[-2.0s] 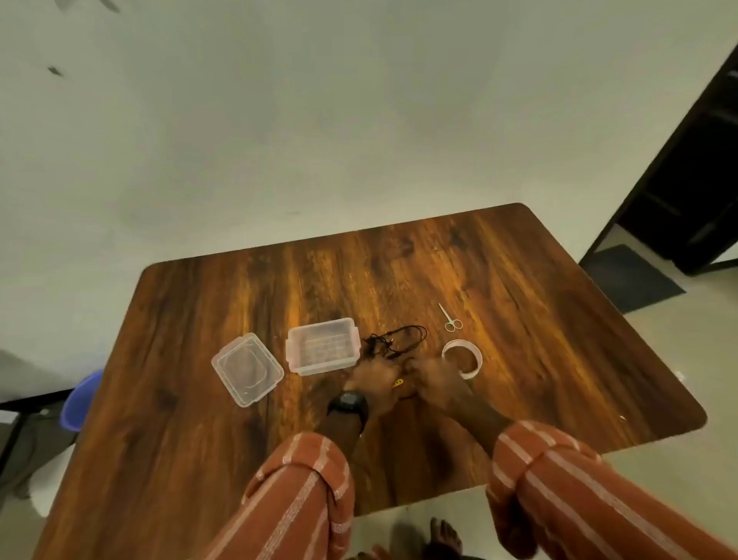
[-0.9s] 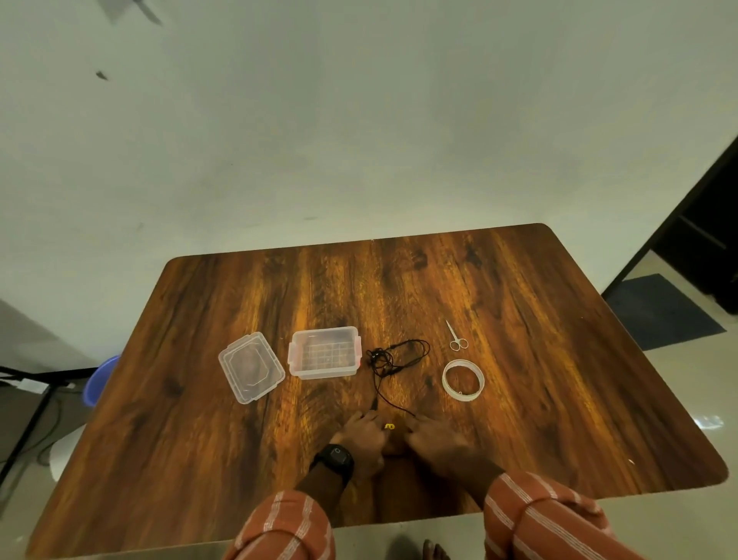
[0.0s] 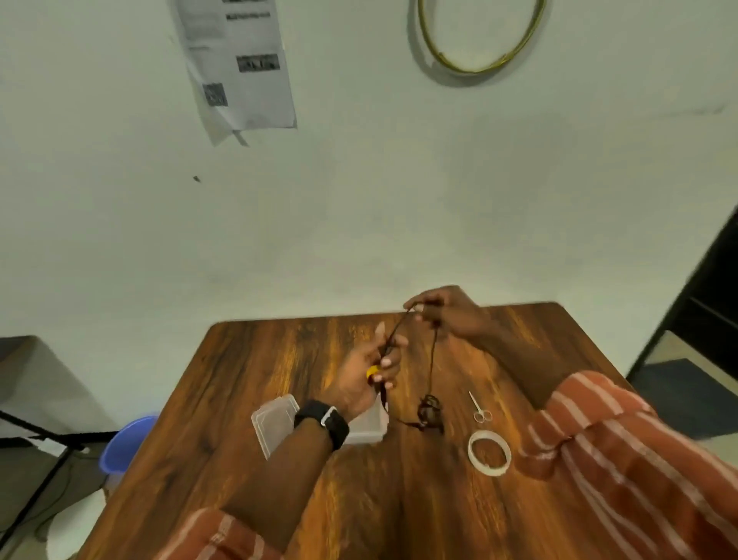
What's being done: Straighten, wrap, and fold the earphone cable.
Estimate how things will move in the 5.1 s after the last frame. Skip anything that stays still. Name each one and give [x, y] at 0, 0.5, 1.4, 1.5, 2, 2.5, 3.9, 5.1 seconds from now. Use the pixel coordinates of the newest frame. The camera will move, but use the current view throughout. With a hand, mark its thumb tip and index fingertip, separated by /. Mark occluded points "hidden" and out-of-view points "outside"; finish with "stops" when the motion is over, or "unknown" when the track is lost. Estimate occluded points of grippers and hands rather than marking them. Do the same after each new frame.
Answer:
black wired earphones with yellow tie: [428, 406] [429, 319] [448, 303] [425, 302] [408, 316] [430, 293] [406, 279] [451, 215]
left hand: [390, 333]/[408, 351] [361, 127]/[390, 110] [366, 192]/[388, 205] [317, 146]/[344, 137] [349, 188]/[353, 171] [352, 274]/[360, 292] [395, 226]/[397, 229] [481, 252]/[464, 235]
right hand: [420, 312]/[407, 311] [387, 217]/[372, 223] [388, 214]/[386, 232] [384, 259]/[376, 267] [395, 305]/[387, 317] [432, 266]/[422, 279] [408, 225]/[410, 240] [463, 106]/[425, 82]

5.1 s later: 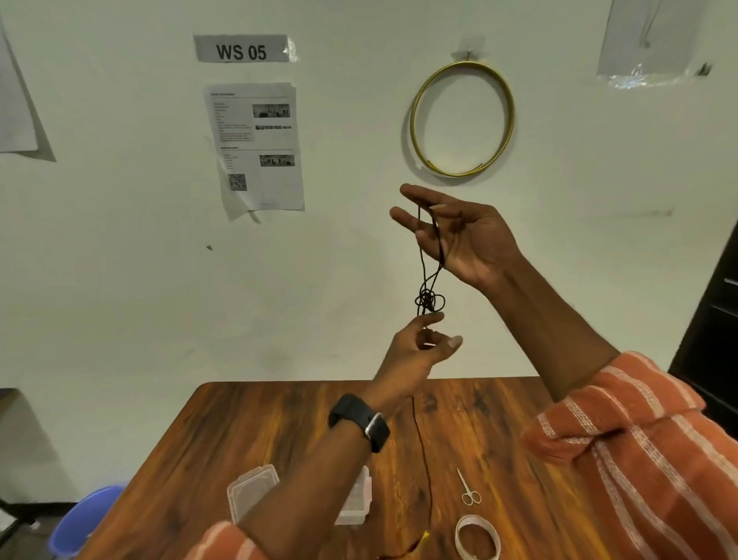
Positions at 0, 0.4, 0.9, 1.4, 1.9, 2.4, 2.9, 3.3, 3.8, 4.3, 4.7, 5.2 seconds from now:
black wired earphones with yellow tie: [428, 299] [447, 303] [494, 328] [443, 326] [398, 328] [393, 323] [402, 337] [390, 345] [391, 341] [342, 330] [299, 345] [346, 340]
left hand: [455, 332]/[441, 316] [435, 312]/[440, 313] [485, 335]/[490, 327] [438, 290]/[446, 279] [396, 286]/[418, 276] [384, 280]/[388, 277] [361, 300]/[366, 293] [378, 298]/[374, 295] [374, 309]/[368, 305] [306, 325]/[315, 315] [273, 322]/[273, 318] [371, 281]/[353, 291]
right hand: [434, 216]/[406, 196] [471, 190]/[448, 191] [538, 183]/[540, 200] [459, 285]/[452, 281] [413, 303]/[413, 304] [392, 289]/[393, 295] [408, 326]/[414, 318] [389, 313]/[382, 317] [407, 307]/[402, 308] [515, 284]/[526, 299] [645, 332]/[610, 321] [415, 373]/[429, 400]

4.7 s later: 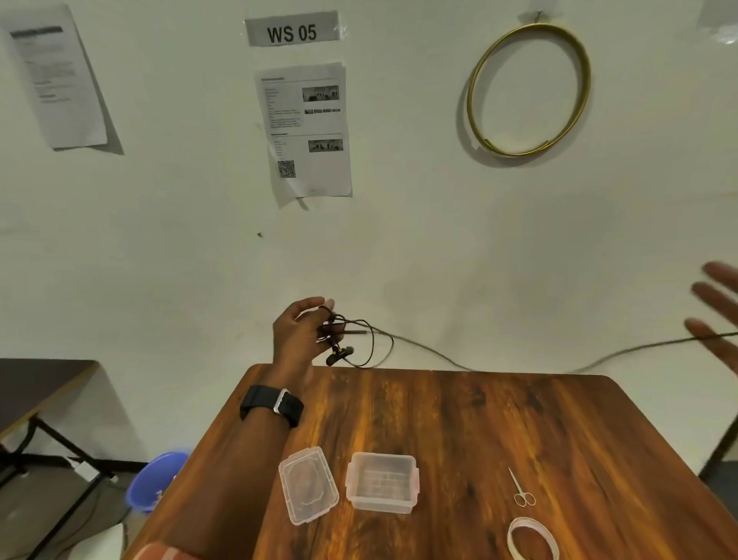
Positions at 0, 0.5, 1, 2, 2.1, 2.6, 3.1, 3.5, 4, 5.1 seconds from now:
black wired earphones with yellow tie: [352, 335] [410, 335] [429, 323] [452, 331] [456, 330] [447, 320] [458, 303] [434, 323] [421, 330] [439, 360]
left hand: [327, 311]/[328, 307] [439, 271]/[418, 282] [444, 257]/[432, 264] [422, 308]/[438, 323] [428, 303]/[438, 326] [426, 302]/[429, 281] [435, 274]/[418, 249] [415, 301]/[414, 261] [390, 314]/[384, 260] [420, 353]/[454, 351]
right hand: outside/[707, 320] [493, 375]/[505, 405] [443, 291]/[443, 297] [491, 267]/[491, 284] [492, 271]/[495, 283] [492, 312]/[497, 294] [436, 352]/[456, 347] [427, 339]/[437, 330] [443, 347]/[442, 343] [493, 274]/[490, 284]

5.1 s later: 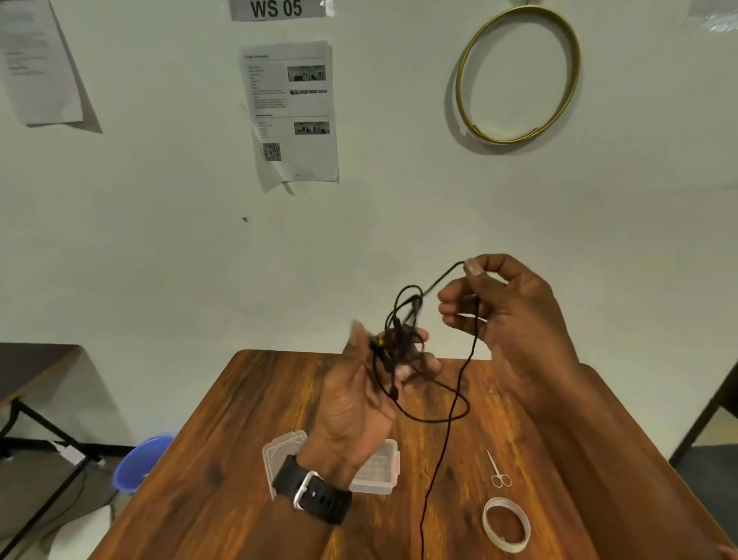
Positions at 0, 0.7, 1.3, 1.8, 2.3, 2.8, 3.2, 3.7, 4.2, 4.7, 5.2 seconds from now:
black wired earphones with yellow tie: [409, 344] [335, 272] [357, 291] [432, 300] [426, 317] [396, 348] [390, 349] [389, 353] [380, 360] [382, 380] [386, 385]
left hand: [387, 336]/[425, 336] [160, 247]/[168, 253] [386, 103]/[346, 125] [347, 192]/[338, 152] [421, 339]/[425, 314] [321, 328]/[330, 329] [370, 350]/[379, 344] [379, 369]/[376, 356] [365, 349]/[368, 334] [378, 332]/[387, 321] [370, 334]/[382, 322]

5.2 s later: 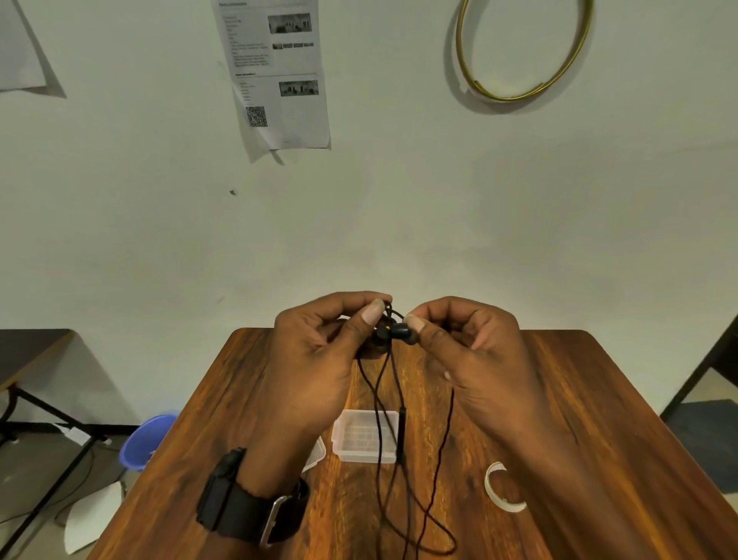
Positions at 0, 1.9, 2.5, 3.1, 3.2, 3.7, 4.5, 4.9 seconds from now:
black wired earphones with yellow tie: [395, 364] [333, 324] [390, 355] [433, 314] [416, 336] [405, 356] [476, 272] [381, 369]
left hand: [376, 310]/[389, 297] [85, 263]/[101, 273] [268, 332]/[253, 318] [273, 351]/[267, 358] [279, 314]/[279, 325] [407, 240]/[405, 246] [216, 368]/[211, 387] [353, 310]/[387, 290]
right hand: [409, 321]/[407, 326] [544, 271]/[546, 302] [496, 225]/[496, 242] [674, 275]/[659, 259] [621, 301]/[611, 296] [422, 228]/[406, 258] [548, 247]/[544, 254] [390, 271]/[379, 261]

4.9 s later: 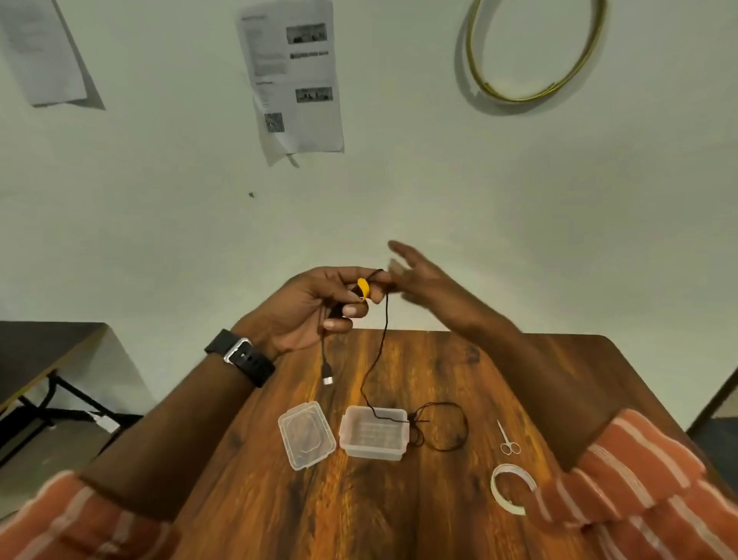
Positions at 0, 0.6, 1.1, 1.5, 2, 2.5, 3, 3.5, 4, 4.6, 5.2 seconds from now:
black wired earphones with yellow tie: [378, 358] [437, 354] [491, 328] [412, 291] [409, 266] [440, 285] [457, 282] [377, 243] [360, 218] [395, 274] [420, 379]
left hand: [353, 300]/[386, 283] [383, 193]/[400, 194] [435, 287]/[466, 306] [386, 224]/[405, 226] [371, 149]/[386, 126] [410, 272]/[455, 271] [408, 300]/[425, 316] [370, 179]/[380, 168] [340, 175]/[366, 155] [364, 252]/[410, 241] [401, 346]/[430, 366]
right hand: [387, 264]/[380, 256] [434, 278]/[419, 297] [482, 229]/[472, 254] [451, 309]/[432, 319] [423, 331]/[410, 341] [477, 254]/[466, 263] [525, 235]/[507, 253] [438, 325]/[421, 329] [404, 318]/[394, 327] [440, 297]/[429, 314] [427, 351]/[410, 352]

